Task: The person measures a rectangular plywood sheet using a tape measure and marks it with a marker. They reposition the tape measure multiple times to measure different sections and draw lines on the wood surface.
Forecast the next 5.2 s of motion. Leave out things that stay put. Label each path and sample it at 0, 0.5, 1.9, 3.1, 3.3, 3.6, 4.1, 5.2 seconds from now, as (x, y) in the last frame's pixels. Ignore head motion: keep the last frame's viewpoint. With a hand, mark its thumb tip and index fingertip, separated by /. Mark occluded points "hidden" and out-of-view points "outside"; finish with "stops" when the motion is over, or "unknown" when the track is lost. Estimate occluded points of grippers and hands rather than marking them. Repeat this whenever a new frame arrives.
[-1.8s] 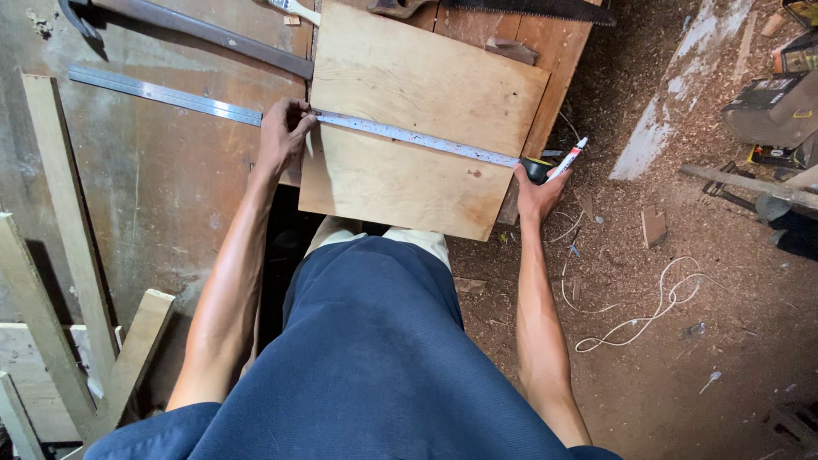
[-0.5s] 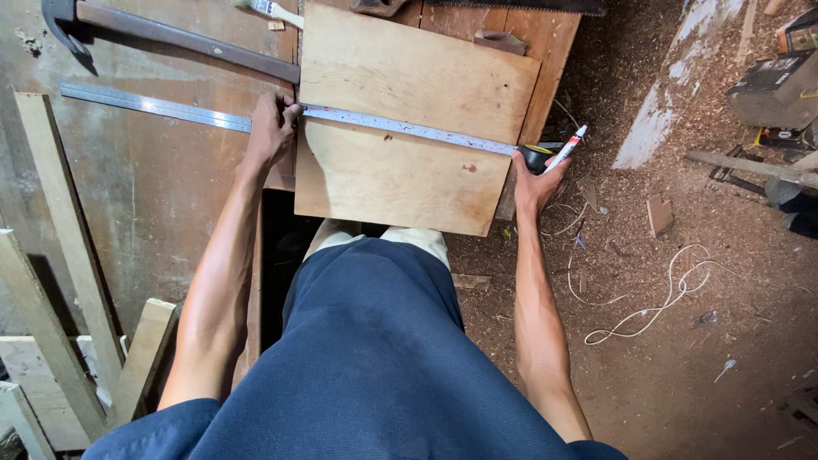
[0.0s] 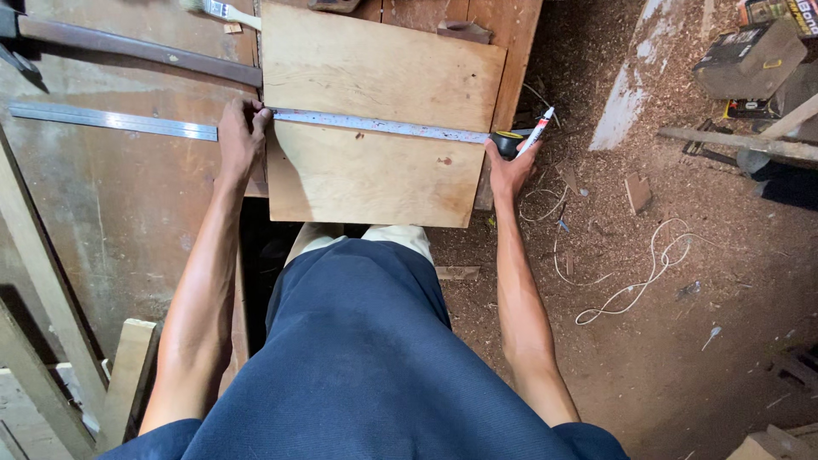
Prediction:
white marker with red label and black cap: (536, 132) (531, 133) (466, 145) (529, 133) (530, 130) (531, 130) (450, 140) (372, 138)
left hand: (264, 112)/(256, 108) (274, 121)/(262, 116) (360, 156)/(355, 120) (352, 157)/(353, 120) (351, 156)/(353, 119) (352, 156)/(354, 119) (351, 153)/(353, 117) (294, 130)/(293, 101)
right hand: (487, 142)/(523, 142) (488, 144)/(519, 147) (453, 153)/(483, 130) (486, 145)/(521, 140) (486, 145)/(520, 141) (486, 145)/(520, 144) (444, 154)/(460, 129) (381, 153)/(385, 142)

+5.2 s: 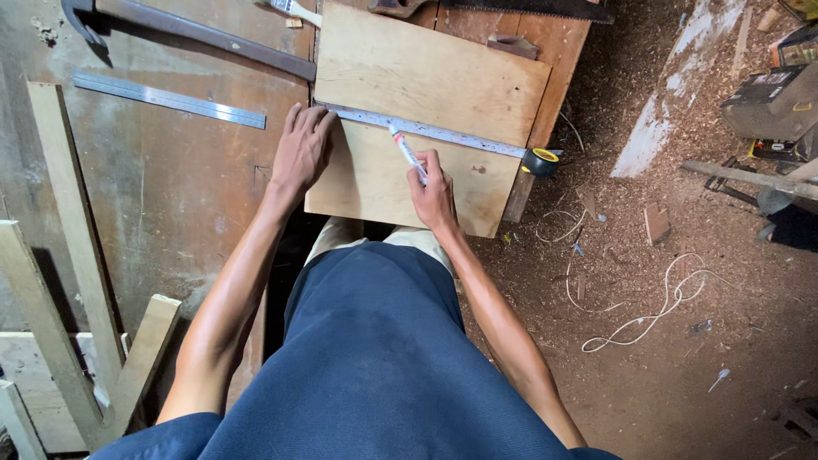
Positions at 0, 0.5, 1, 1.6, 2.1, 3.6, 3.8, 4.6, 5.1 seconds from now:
black and yellow tape measure: (541, 162) (531, 157) (533, 154) (533, 155) (534, 156) (529, 151) stops
white marker with red label and black cap: (408, 152) (353, 142) (335, 132) (335, 131) (346, 133) (335, 128) (344, 131) (332, 130) (384, 137)
left hand: (331, 139)/(332, 111) (298, 104)/(296, 97) (307, 100)/(304, 93) (307, 100)/(305, 92) (307, 99)/(305, 92) (302, 100)/(298, 90) stops
right hand: (415, 166)/(419, 156) (355, 151)/(361, 140) (336, 138)/(343, 128) (336, 137)/(342, 127) (349, 139)/(355, 129) (338, 137)/(344, 125) (346, 140)/(351, 129) (336, 138)/(341, 128) (386, 144)/(391, 136)

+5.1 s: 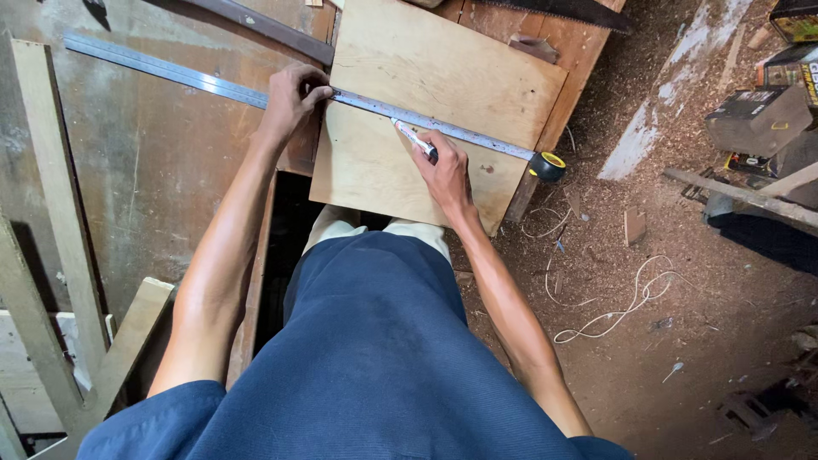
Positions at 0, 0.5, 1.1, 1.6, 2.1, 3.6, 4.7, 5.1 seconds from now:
white marker with red label and black cap: (414, 139) (455, 151) (508, 165) (522, 167) (534, 166) (512, 168) (523, 177) (514, 171)
left hand: (330, 89)/(324, 79) (329, 89)/(322, 79) (330, 87)/(323, 78) (371, 118)/(370, 106) (459, 175)/(474, 140) stops
right hand: (416, 147)/(421, 139) (455, 157)/(462, 152) (508, 172)/(514, 170) (519, 173)/(525, 170) (530, 172)/(536, 169) (508, 174)/(513, 161) (520, 181)/(525, 169) (510, 182)/(513, 167)

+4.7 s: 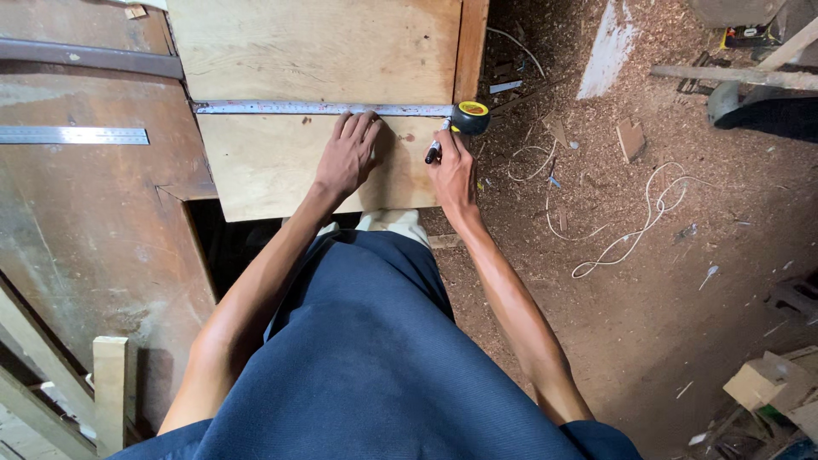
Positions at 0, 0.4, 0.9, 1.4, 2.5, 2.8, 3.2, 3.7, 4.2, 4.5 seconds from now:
white marker with red label and black cap: (437, 144) (427, 140) (429, 142) (393, 140) (239, 153) (216, 154) (190, 154) (266, 160) (162, 166) (175, 167)
left hand: (380, 160)/(376, 119) (380, 160)/(376, 118) (380, 159)/(376, 118) (345, 164)/(345, 132) (225, 184)/(206, 164) (226, 184)/(207, 163) (224, 181)/(204, 163) (257, 159)/(270, 163) (165, 178)/(152, 184) (180, 171)/(160, 169)
right hand: (436, 149)/(436, 136) (427, 152)/(423, 137) (428, 152)/(427, 135) (395, 154)/(391, 136) (233, 162)/(226, 149) (209, 167)/(203, 154) (185, 170)/(177, 156) (271, 189)/(282, 167) (373, 169)/(378, 160) (409, 164)/(414, 158)

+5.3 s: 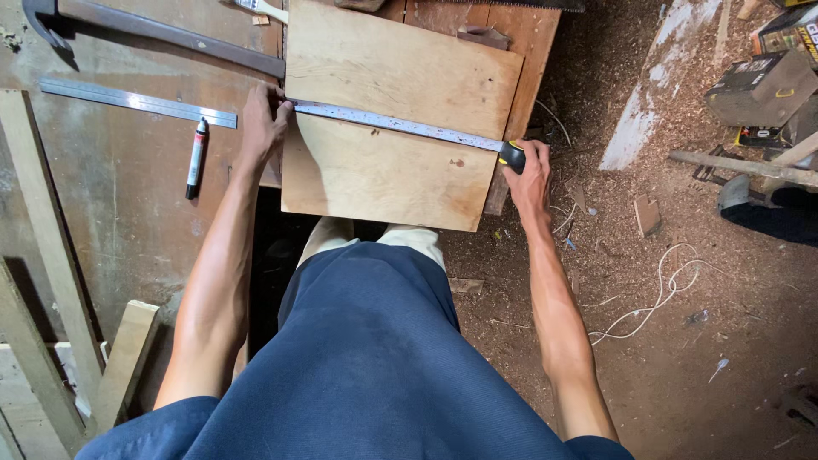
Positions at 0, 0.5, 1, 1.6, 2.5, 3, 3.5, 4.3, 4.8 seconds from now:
black and yellow tape measure: (513, 156) (439, 147) (345, 203) (365, 201) (408, 233) (416, 185) (416, 166) (422, 151) (430, 148)
left hand: (288, 101)/(278, 92) (270, 99)/(267, 90) (293, 177)/(274, 152) (207, 127)/(192, 118) (389, 205)/(386, 207) outside outside outside outside
right hand: (505, 169)/(517, 142) (432, 161)/(441, 137) (337, 216)/(354, 194) (352, 210)/(374, 198) (390, 240)/(405, 217) (387, 183)/(401, 176) (387, 161)/(400, 161) (392, 142)/(409, 144) (404, 139)/(424, 142)

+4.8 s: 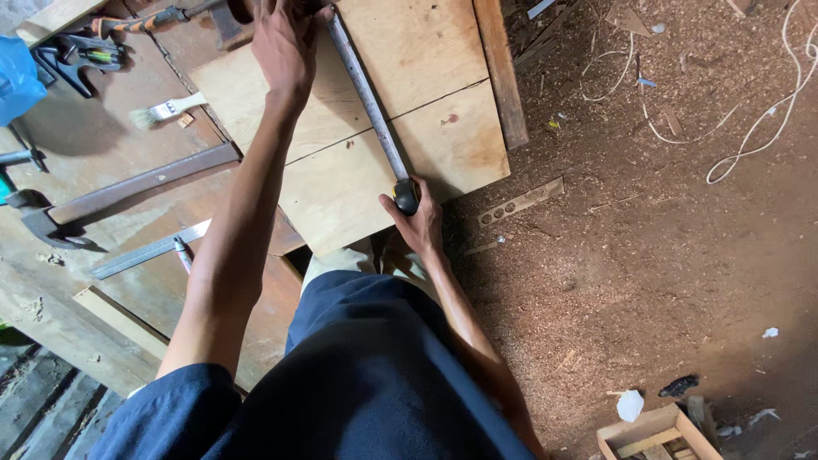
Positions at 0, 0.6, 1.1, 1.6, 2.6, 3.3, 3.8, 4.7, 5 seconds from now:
black and yellow tape measure: (405, 195) (415, 217) (441, 247) (426, 231) (425, 230) (425, 223) stops
left hand: (327, 8)/outside (320, 9)/outside (329, 20)/outside (395, 164)/(370, 91) (400, 165)/(371, 95) (397, 165)/(370, 93) (398, 176)/(379, 110) (386, 217)/(382, 207) (380, 220)/(377, 209)
right hand: (382, 198)/(407, 178) (393, 219)/(414, 204) (420, 251)/(443, 224) (408, 238)/(435, 210) (403, 233)/(431, 210) stops

